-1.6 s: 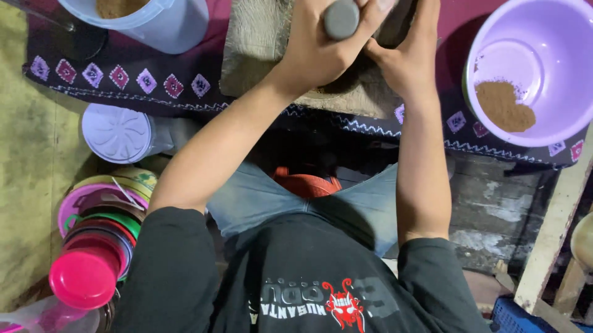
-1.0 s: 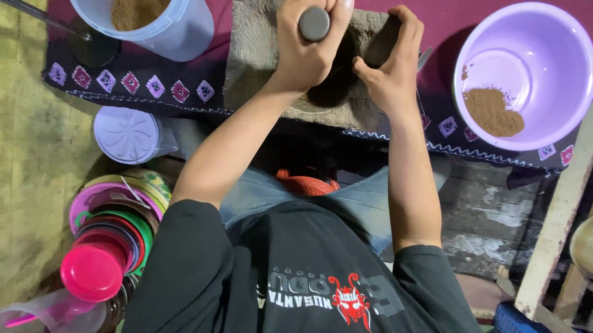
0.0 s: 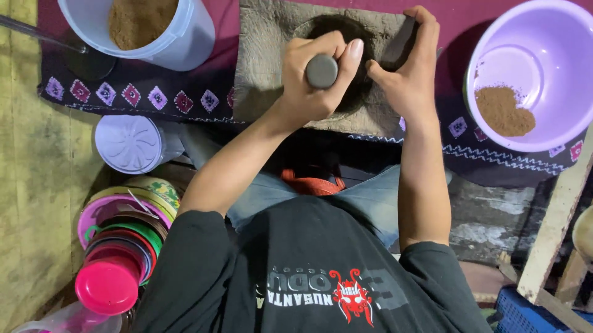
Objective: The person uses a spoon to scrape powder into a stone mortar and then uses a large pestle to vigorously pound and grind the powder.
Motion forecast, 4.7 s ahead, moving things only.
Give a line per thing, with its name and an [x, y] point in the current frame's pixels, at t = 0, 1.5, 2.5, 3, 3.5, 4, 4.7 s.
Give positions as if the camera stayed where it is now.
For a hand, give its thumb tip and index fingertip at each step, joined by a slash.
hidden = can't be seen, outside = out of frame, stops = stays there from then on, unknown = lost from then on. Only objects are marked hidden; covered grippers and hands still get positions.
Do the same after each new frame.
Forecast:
dark grey pestle: [322, 71] [334, 106] [300, 77] [310, 73] [299, 59] [304, 43] [282, 47]
left hand: [360, 47]/[329, 80] [371, 80]/[340, 107] [329, 45]/[305, 81] [345, 40]/[314, 78] [324, 14]/[297, 65] [331, 3]/[306, 55] [346, 5]/[291, 56]
right hand: [375, 59]/[406, 12] [371, 54]/outside [375, 52]/outside [373, 53]/outside [375, 52]/outside [371, 53]/outside [371, 50]/outside

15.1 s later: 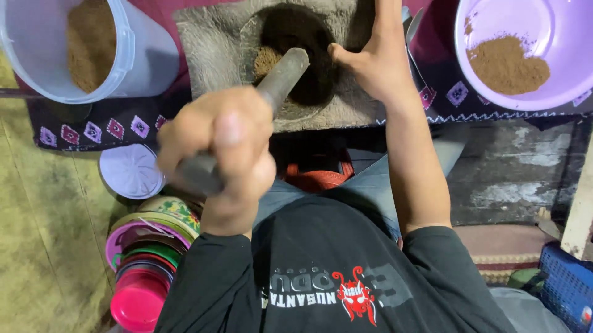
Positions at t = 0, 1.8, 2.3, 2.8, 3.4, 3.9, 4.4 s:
dark grey pestle: [248, 120] [194, 120] [239, 109] [264, 90] [263, 86] [269, 24] [283, 11]
left hand: [240, 88]/[231, 139] [185, 87]/[157, 122] [244, 74]/[242, 88] [287, 59]/[265, 101] [300, 46]/[280, 92] outside/[279, 38] [317, 5]/[292, 19]

